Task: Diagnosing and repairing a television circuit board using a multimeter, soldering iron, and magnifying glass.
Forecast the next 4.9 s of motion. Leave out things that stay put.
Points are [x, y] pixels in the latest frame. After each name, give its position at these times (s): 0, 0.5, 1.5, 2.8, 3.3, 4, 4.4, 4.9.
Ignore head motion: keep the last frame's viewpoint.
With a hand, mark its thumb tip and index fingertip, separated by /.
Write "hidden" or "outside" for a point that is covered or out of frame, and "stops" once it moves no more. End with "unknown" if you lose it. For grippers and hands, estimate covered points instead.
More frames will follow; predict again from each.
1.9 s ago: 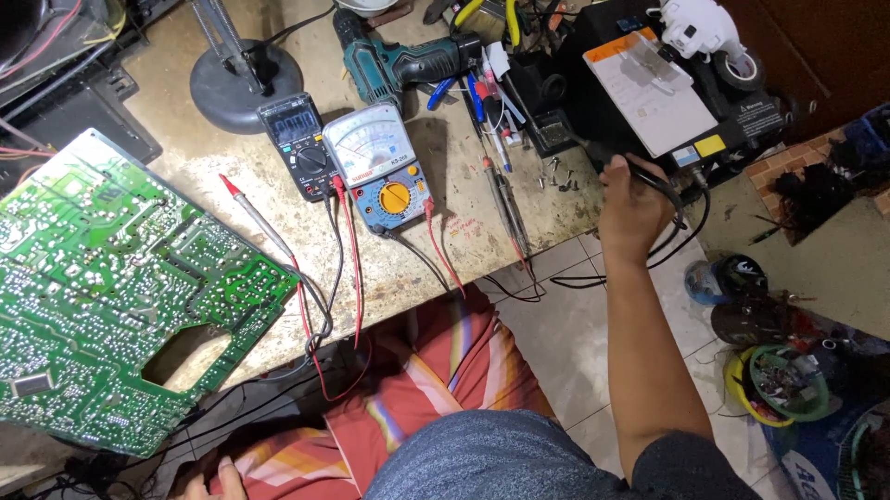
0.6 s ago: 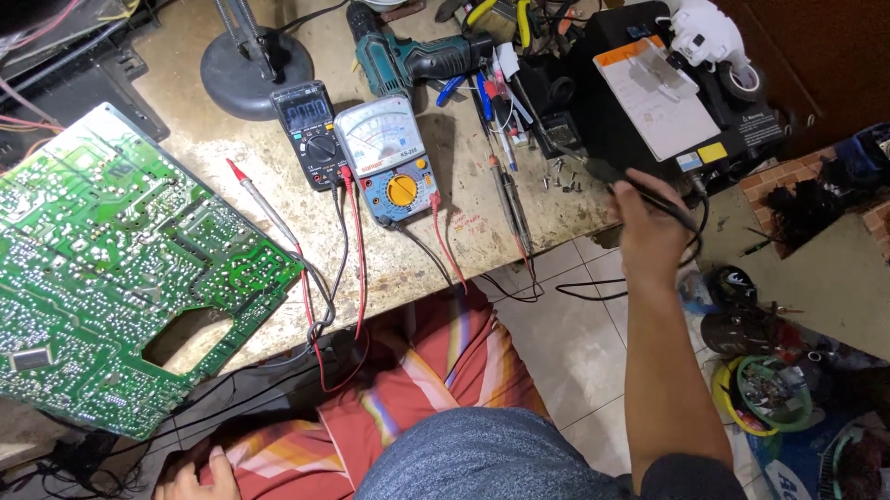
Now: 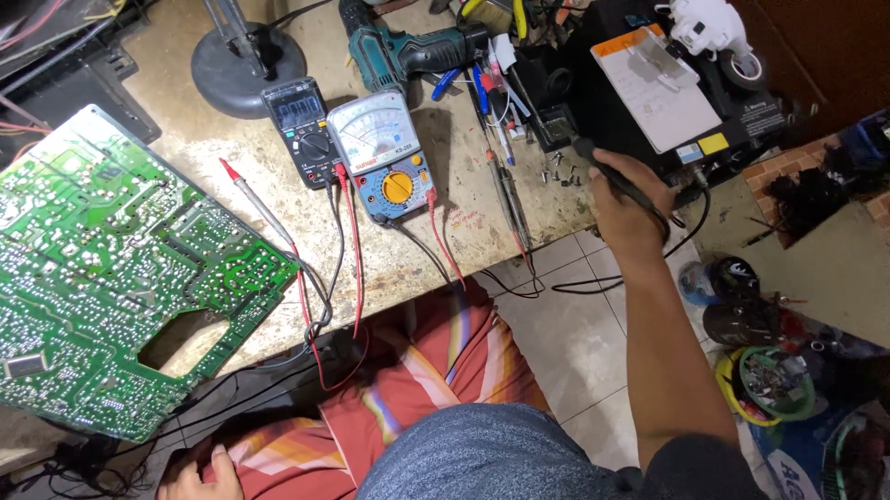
soldering iron with gray grip: [598, 161] [614, 159] [625, 181] hidden [550, 171] [419, 219] [222, 342] [200, 335]
thin solder wire: hidden hidden hidden hidden hidden [222, 465] [186, 492] [168, 443]
left hand: [220, 454]/[200, 465] [222, 454]/[203, 468] [228, 450]/[206, 463] outside [295, 401]/[317, 381] outside/[215, 498] outside [162, 466]/[92, 450]
right hand: [596, 178]/[597, 158] [623, 174]/[628, 162] [651, 194]/[653, 181] [567, 197]/[558, 178] [583, 210]/[568, 192] [462, 259]/[458, 245] [277, 457]/[237, 406] [235, 442]/[213, 385]

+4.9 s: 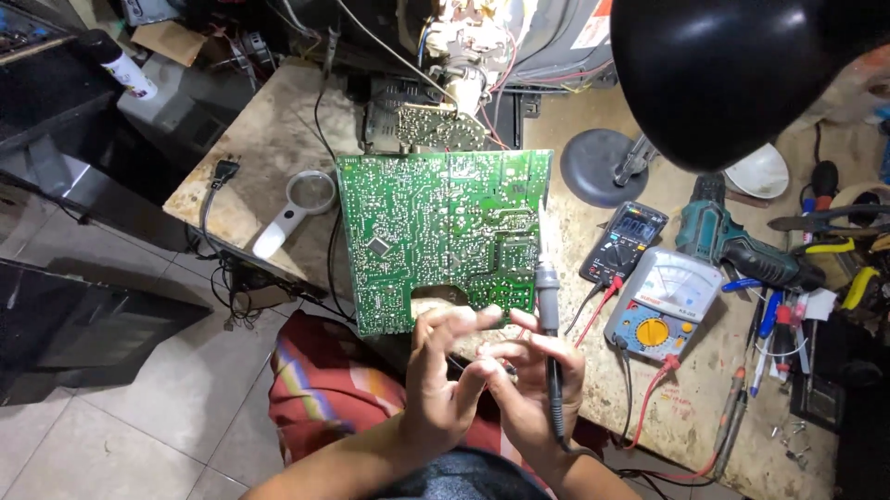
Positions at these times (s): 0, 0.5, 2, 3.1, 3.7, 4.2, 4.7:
soldering iron with gray grip: [548, 306] [586, 268] [551, 221] stops
thin solder wire: [487, 347] [490, 357] [458, 174] stops
left hand: [496, 363]/[479, 317] [475, 351]/[471, 348] [437, 181]/[437, 183] stops
right hand: [483, 377]/[537, 343] [518, 340]/[580, 304] [581, 235]/[577, 221] stops

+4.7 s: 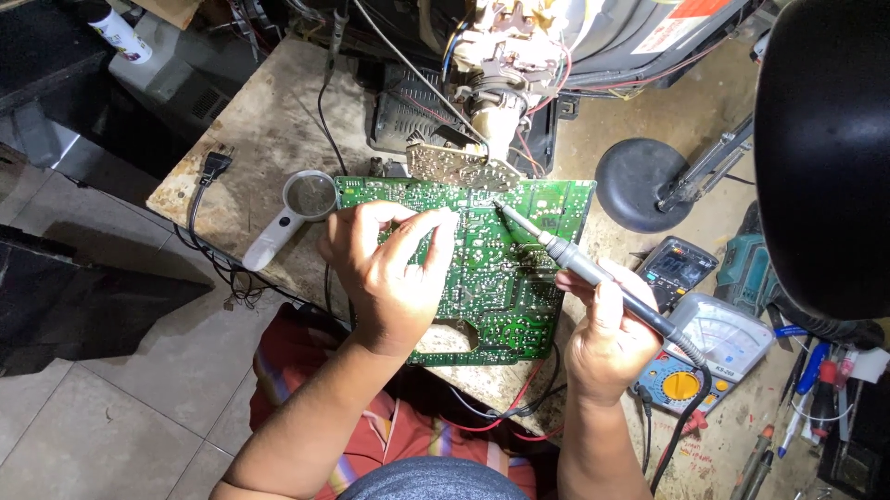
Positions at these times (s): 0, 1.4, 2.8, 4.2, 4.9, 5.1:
soldering iron with gray grip: [574, 258] [719, 354] outside outside outside outside
teal cordless drill: [748, 274] [748, 274] [748, 274] [760, 272] [761, 249] [750, 246]
thin solder wire: [471, 208] [319, 265] outside hidden hidden hidden
left hand: [445, 214]/[444, 219] [298, 274]/[289, 275] outside [822, 383]/[853, 361] [765, 262]/[777, 249] [761, 250]/[764, 243]
right hand: [609, 284]/[604, 263] [760, 412]/[757, 369] outside outside outside outside

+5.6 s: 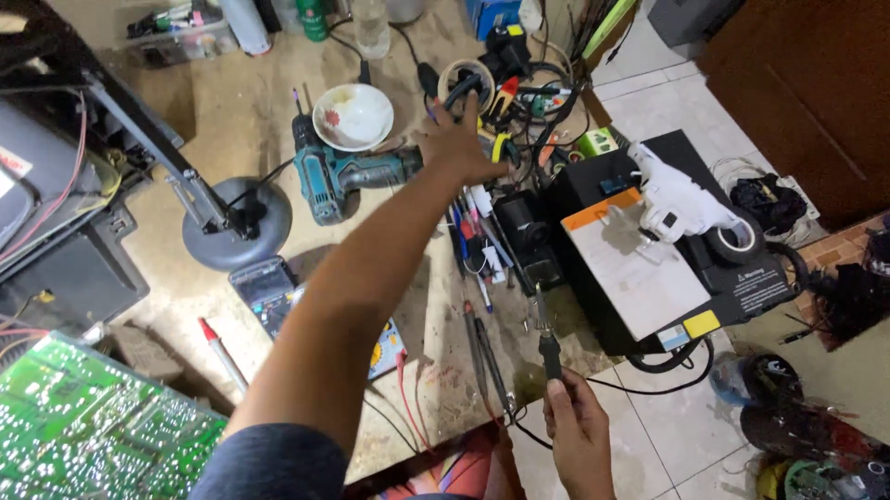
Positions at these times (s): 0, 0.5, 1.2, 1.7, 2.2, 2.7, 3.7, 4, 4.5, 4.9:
soldering iron with gray grip: [551, 358] [550, 362] [543, 364] [546, 371] [560, 367] [578, 356] outside outside [60, 452] [62, 456]
black and yellow desoldering pump: hidden hidden hidden hidden [474, 49] [328, 472] outside outside outside outside
yellow-handled pliers: [498, 139] [457, 116] [386, 81] [386, 81] [386, 81] [386, 81] [386, 81] [386, 81] hidden hidden
wooden paintbrush with red tip: [498, 108] [480, 110] [471, 93] [447, 88] [447, 88] [447, 88] [447, 88] [447, 88] hidden hidden
left hand: [504, 169]/[469, 92] [462, 139]/[418, 84] [464, 133]/[468, 128] [452, 169]/[467, 168] [490, 55]/[482, 11] [346, 446]/[376, 416] outside outside outside outside
right hand: [555, 388]/[545, 375] [554, 389]/[545, 376] [548, 393]/[540, 379] [551, 401]/[543, 384] [564, 401]/[553, 382] [590, 414]/[583, 395] outside outside [93, 460]/[83, 424] [84, 472]/[81, 424]

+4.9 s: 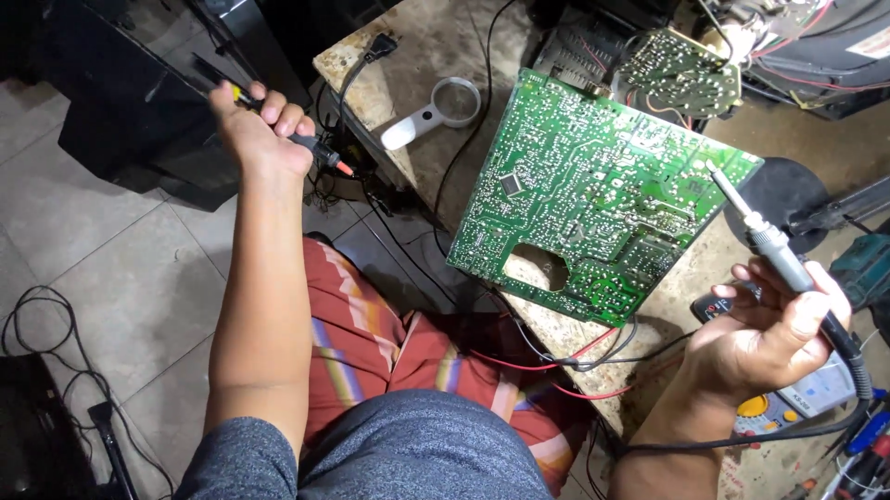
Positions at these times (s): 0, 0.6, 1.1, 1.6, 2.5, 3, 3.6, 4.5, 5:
soldering iron with gray grip: [779, 256] [777, 254] [771, 251] [749, 239] [713, 221] [705, 222] [700, 224] [710, 223] [710, 223]
black and yellow desoldering pump: [278, 122] [270, 97] [257, 72] [307, 102] [572, 127] [578, 126] [574, 127] [387, 136] [286, 53]
left hand: [217, 90]/[250, 98] [208, 66]/[277, 113] [267, 63]/[276, 60] [237, 128]/[260, 46] [575, 125]/[580, 104] [589, 123]/[594, 103] [585, 121]/[591, 98] [361, 147]/[406, 147] [305, 57]/[273, 7]
right hand: [824, 306]/[816, 266] [820, 304]/[812, 264] [816, 295]/[811, 264] [776, 272]/[780, 251] [735, 247]/[740, 228] [723, 249]/[734, 231] [719, 251]/[730, 231] [733, 260]/[741, 238] [728, 257]/[738, 234]

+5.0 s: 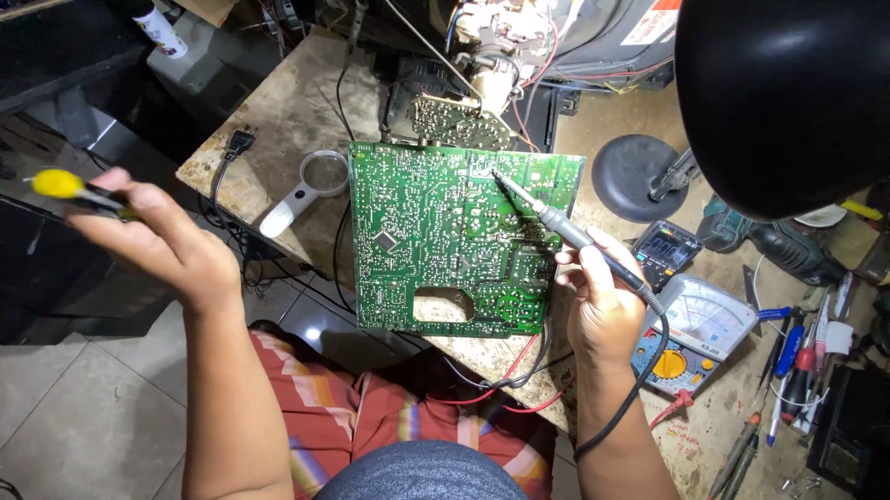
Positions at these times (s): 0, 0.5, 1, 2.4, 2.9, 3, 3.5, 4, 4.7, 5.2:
soldering iron with gray grip: [567, 229] [566, 230] [563, 235] [690, 322] outside outside outside outside outside outside
black and yellow desoldering pump: [111, 203] [156, 243] [373, 199] [268, 175] [300, 160] [305, 158] [328, 148] [357, 178] [357, 178] hidden
left hand: [137, 198]/[80, 172] [112, 279]/[132, 211] [382, 184]/[372, 171] [281, 189]/[269, 163] [306, 120]/[313, 128] unknown
right hand: [589, 255]/[594, 232] [590, 255]/[594, 235] [589, 256]/[590, 236] [707, 366]/[720, 336] outside outside outside/[886, 494] outside outside outside

